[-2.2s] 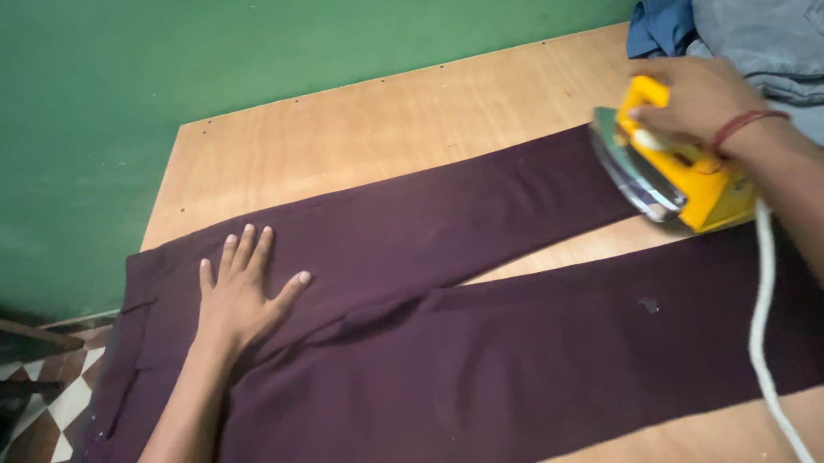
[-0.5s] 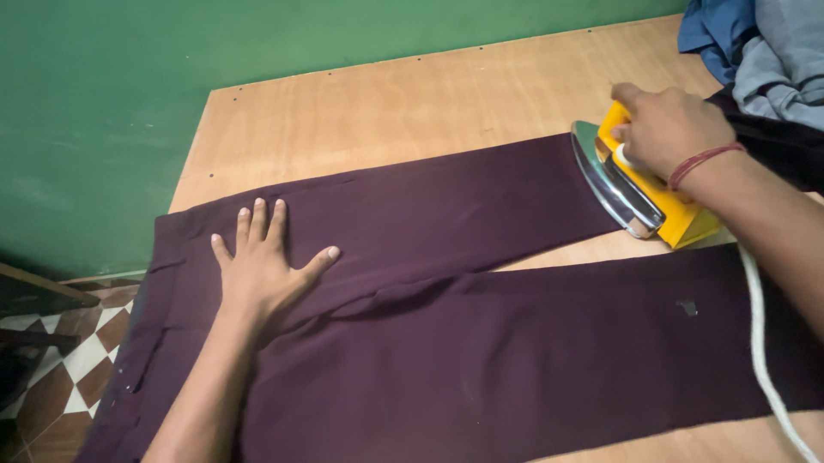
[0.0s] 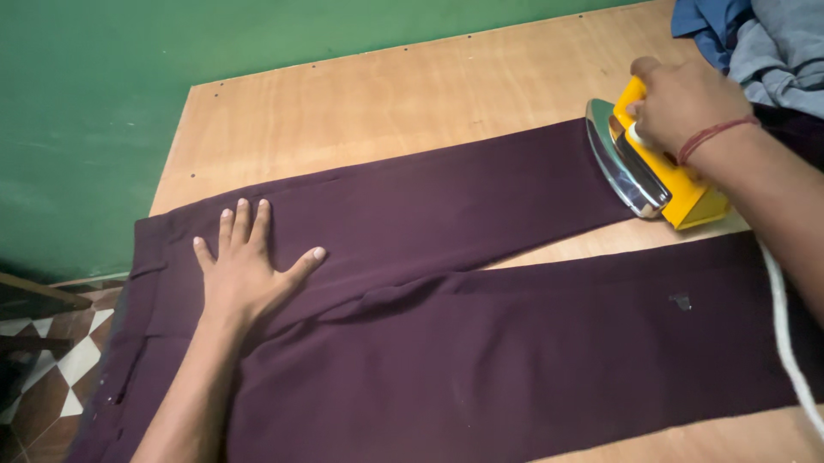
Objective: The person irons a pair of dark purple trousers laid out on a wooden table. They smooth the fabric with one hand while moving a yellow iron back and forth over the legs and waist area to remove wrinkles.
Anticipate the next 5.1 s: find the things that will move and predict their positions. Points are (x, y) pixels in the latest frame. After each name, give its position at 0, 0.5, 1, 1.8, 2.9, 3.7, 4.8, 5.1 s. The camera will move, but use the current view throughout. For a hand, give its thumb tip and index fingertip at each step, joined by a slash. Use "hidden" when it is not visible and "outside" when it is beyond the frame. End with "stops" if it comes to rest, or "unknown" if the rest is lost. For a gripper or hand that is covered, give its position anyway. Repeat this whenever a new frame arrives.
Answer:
yellow electric iron: (653, 163) (720, 145) (744, 155) (644, 229) (654, 339) (792, 312) (655, 337) (642, 330)
left hand: (321, 258)/(257, 203) (319, 258)/(255, 201) (327, 243)/(280, 189) (636, 360)/(621, 271) (433, 343)/(416, 296) (401, 348)/(378, 277) stops
right hand: (637, 110)/(640, 71) (705, 94)/(722, 53) (739, 65)/(707, 60) (626, 139)/(600, 127) (618, 326)/(582, 284) (713, 312)/(780, 287) (578, 336)/(614, 307) (564, 332)/(618, 315)

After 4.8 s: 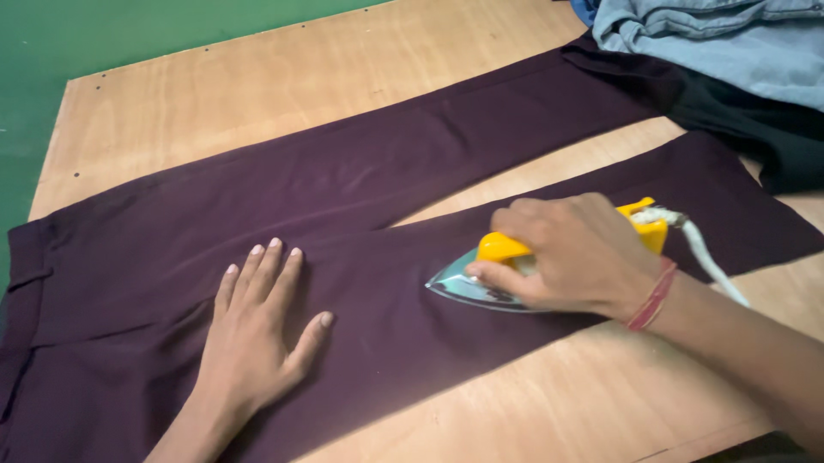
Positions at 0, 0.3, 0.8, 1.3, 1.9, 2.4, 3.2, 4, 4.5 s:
yellow electric iron: (541, 264) (532, 260) (555, 264) (503, 286) (512, 276) (505, 273) (438, 299) (439, 275) (446, 277)
left hand: (324, 317)/(292, 250) (319, 317)/(292, 249) (320, 314)/(290, 246) (313, 318)/(281, 248) (309, 318)/(277, 249) (307, 320)/(277, 252) (293, 309)/(262, 248) stops
right hand: (476, 273)/(507, 244) (467, 273)/(512, 251) (487, 272)/(525, 249) (433, 307)/(478, 279) (435, 268)/(481, 253) (436, 274)/(466, 242) (388, 337)/(405, 298) (376, 292)/(399, 261) (384, 301)/(403, 268)

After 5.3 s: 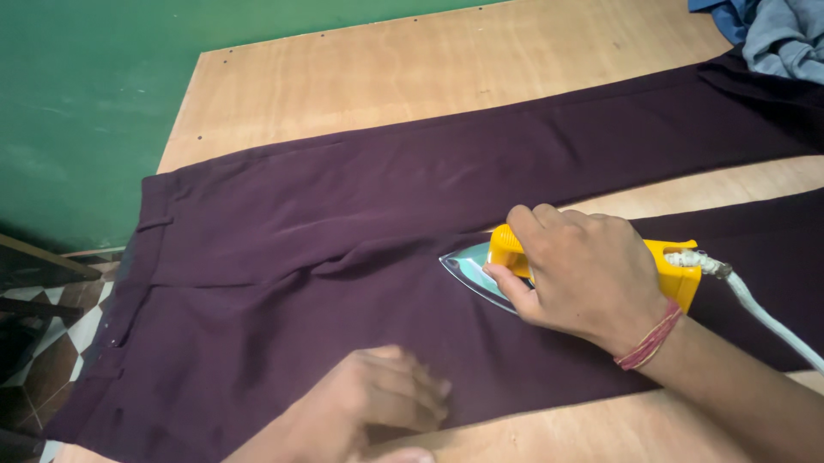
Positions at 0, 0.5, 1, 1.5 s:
yellow electric iron: (564, 277) (567, 280) (510, 285) (486, 287)
left hand: (428, 460)/(430, 432) (414, 400)/(415, 398) (334, 270)/(309, 226) (332, 268)/(303, 225)
right hand: (490, 270)/(528, 241) (492, 285)/(522, 254) (440, 284)/(470, 255) (417, 297)/(442, 262)

